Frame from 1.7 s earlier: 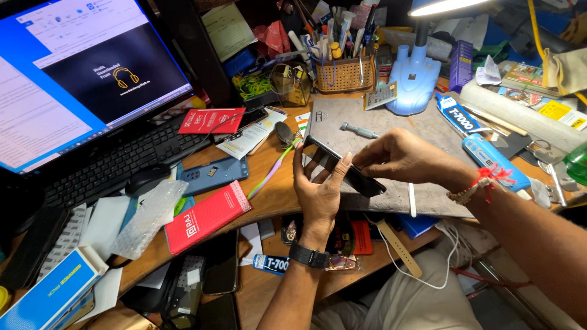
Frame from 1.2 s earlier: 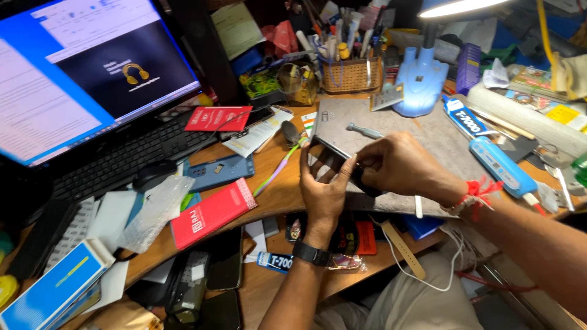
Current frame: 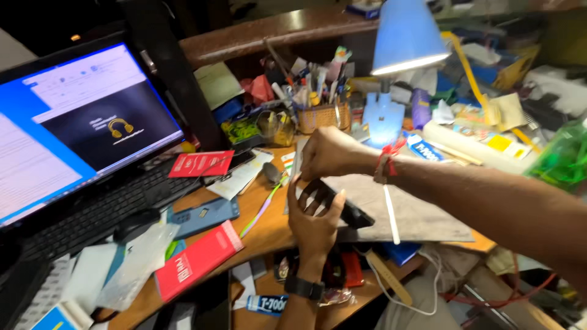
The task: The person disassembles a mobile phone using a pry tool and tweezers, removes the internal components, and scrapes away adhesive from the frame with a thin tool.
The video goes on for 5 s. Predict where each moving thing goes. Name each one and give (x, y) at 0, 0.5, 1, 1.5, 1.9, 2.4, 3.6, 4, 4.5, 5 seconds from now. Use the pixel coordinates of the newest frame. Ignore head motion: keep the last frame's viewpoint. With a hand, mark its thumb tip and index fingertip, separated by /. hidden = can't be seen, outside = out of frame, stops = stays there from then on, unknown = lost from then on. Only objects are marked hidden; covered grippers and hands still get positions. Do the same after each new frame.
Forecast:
black smartphone: (338, 202) (335, 205) (327, 208) (319, 211) (319, 212) (320, 212) (322, 214) (321, 218) (321, 216) (315, 214)
metal tweezers: (391, 213) (391, 213) (391, 213) (386, 203) (422, 188) (384, 231) (377, 226) (360, 217) (354, 209) (333, 203)
left hand: (341, 197)/(303, 176) (338, 202)/(296, 176) (324, 211)/(290, 184) (316, 215)/(284, 187) (317, 216)/(289, 189) (318, 217)/(288, 189) (319, 218)/(287, 190) (319, 218)/(289, 189) (318, 216)/(289, 189) (322, 222)/(290, 193)
right hand: (305, 178)/(311, 174) (303, 179)/(308, 173) (307, 180)/(305, 163) (386, 209)/(386, 199) (423, 193)/(413, 186) (368, 235)/(368, 225) (356, 235)/(353, 224) (345, 221)/(344, 215) (340, 215)/(339, 209) (321, 210)/(321, 203)

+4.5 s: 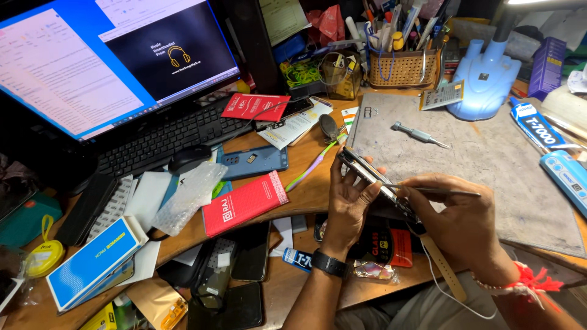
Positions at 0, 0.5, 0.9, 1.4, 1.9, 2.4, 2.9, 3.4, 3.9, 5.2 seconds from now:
black smartphone: (380, 188) (374, 183) (374, 182) (379, 185) (382, 192) (382, 190) (367, 180) (367, 180) (363, 176) (362, 177)
metal tweezers: (431, 190) (405, 179) (404, 176) (427, 169) (379, 144) (438, 169) (408, 182) (409, 184) (407, 187) (394, 200)
left hand: (378, 188)/(347, 149) (380, 195)/(347, 154) (380, 195)/(346, 152) (381, 195)/(346, 151) (380, 198)/(344, 151) (383, 196)/(346, 152) (382, 198)/(344, 154) (382, 199)/(344, 153) (382, 200)/(344, 153) (377, 193)/(344, 155)
right hand: (406, 192)/(406, 185) (383, 182)/(385, 173) (382, 179)/(383, 171) (406, 168)/(401, 164) (364, 165)/(375, 163) (432, 165)/(417, 168) (380, 182)/(381, 175) (380, 183)/(381, 178) (378, 183)/(380, 179) (369, 190)/(375, 187)

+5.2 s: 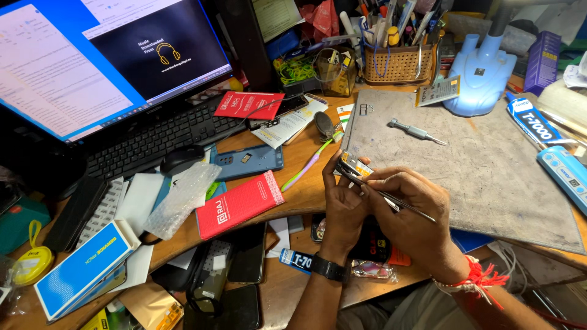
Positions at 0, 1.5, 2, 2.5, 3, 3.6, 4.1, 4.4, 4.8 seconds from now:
black smartphone: (360, 175) (381, 189) (369, 181) (368, 181) (364, 178) stops
metal tweezers: (394, 200) (422, 146) (406, 165) stops
right hand: (367, 190)/(374, 186) (410, 148)/(402, 149) (376, 166)/(381, 167) (373, 165)/(379, 167) stops

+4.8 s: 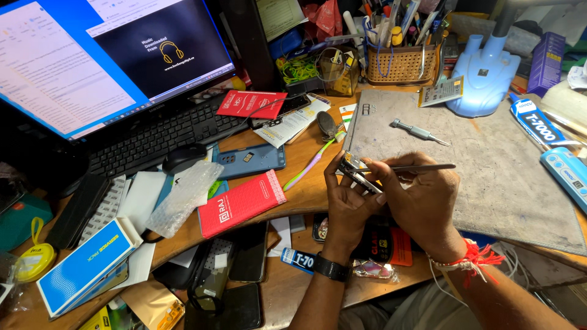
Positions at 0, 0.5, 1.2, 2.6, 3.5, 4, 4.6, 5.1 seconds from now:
black smartphone: (363, 177) (362, 177) (361, 176) (359, 176) (383, 190) (364, 177) (366, 169) (435, 146)
metal tweezers: (405, 168) (405, 167) (406, 171) (409, 176) (468, 166) (496, 194) stops
left hand: (386, 198)/(344, 153) (385, 198)/(344, 153) (383, 197)/(342, 152) (381, 198)/(342, 153) (383, 197)/(344, 154) (380, 197)/(343, 153) (395, 190)/(348, 156) (427, 151)/(426, 129)
right hand: (373, 164)/(381, 166) (371, 164)/(379, 167) (374, 174)/(382, 172) (372, 178)/(381, 175) (482, 183)/(482, 173) (369, 186)/(356, 165) (361, 172)/(364, 161) (454, 151)/(458, 135)

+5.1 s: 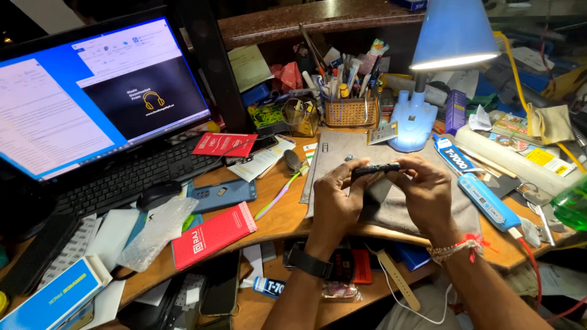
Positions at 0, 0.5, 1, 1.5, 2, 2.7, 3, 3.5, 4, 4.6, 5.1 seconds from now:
black smartphone: (375, 171) (384, 178) (374, 186) (360, 188) (381, 194) (386, 198) (385, 182) (379, 182) (379, 180) (372, 195) (380, 198)
left hand: (368, 174)/(365, 158) (374, 182)/(377, 166) (367, 178)/(369, 170) (338, 182)/(330, 169) (358, 197)/(360, 187) (365, 199)/(365, 194) (362, 186)/(363, 181) (377, 182)/(376, 170) (368, 179)/(369, 173) (362, 195)/(357, 183) (359, 199)/(353, 194)
right hand: (391, 176)/(392, 164) (396, 179)/(398, 175) (397, 192)/(398, 175) (388, 188)/(376, 179) (382, 197)/(380, 180) (405, 202)/(398, 190) (409, 184)/(414, 168) (387, 187)/(387, 172) (388, 179)/(389, 171) (383, 196)/(381, 186) (392, 199)/(394, 186)

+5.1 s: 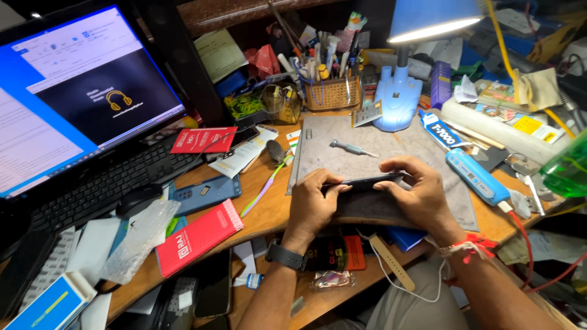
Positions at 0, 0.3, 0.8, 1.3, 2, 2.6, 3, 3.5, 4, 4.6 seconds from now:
black smartphone: (369, 183) (382, 170) (383, 188) (367, 267) (338, 280) (340, 283) (341, 285) (344, 287) (344, 278) (346, 269)
blue electric glue remover tool: (477, 176) (477, 176) (477, 176) (477, 176) (474, 301) (472, 298) (474, 300) (481, 298) (493, 277) (463, 164)
left hand: (347, 186)/(340, 181) (344, 193)/(312, 160) (331, 237)/(307, 200) (378, 292)/(370, 250) (360, 306)/(340, 265) (360, 319)/(341, 273) (360, 317)/(343, 275) (366, 321)/(347, 274) (359, 306)/(346, 257) (354, 293)/(355, 247)
right hand: (381, 183)/(382, 169) (418, 171)/(418, 163) (414, 185)/(412, 177) (428, 187)/(432, 177) (483, 303)/(455, 286) (472, 315)/(448, 276) (477, 315)/(447, 276) (482, 322)/(454, 277) (489, 286)/(475, 256) (438, 179)/(448, 166)

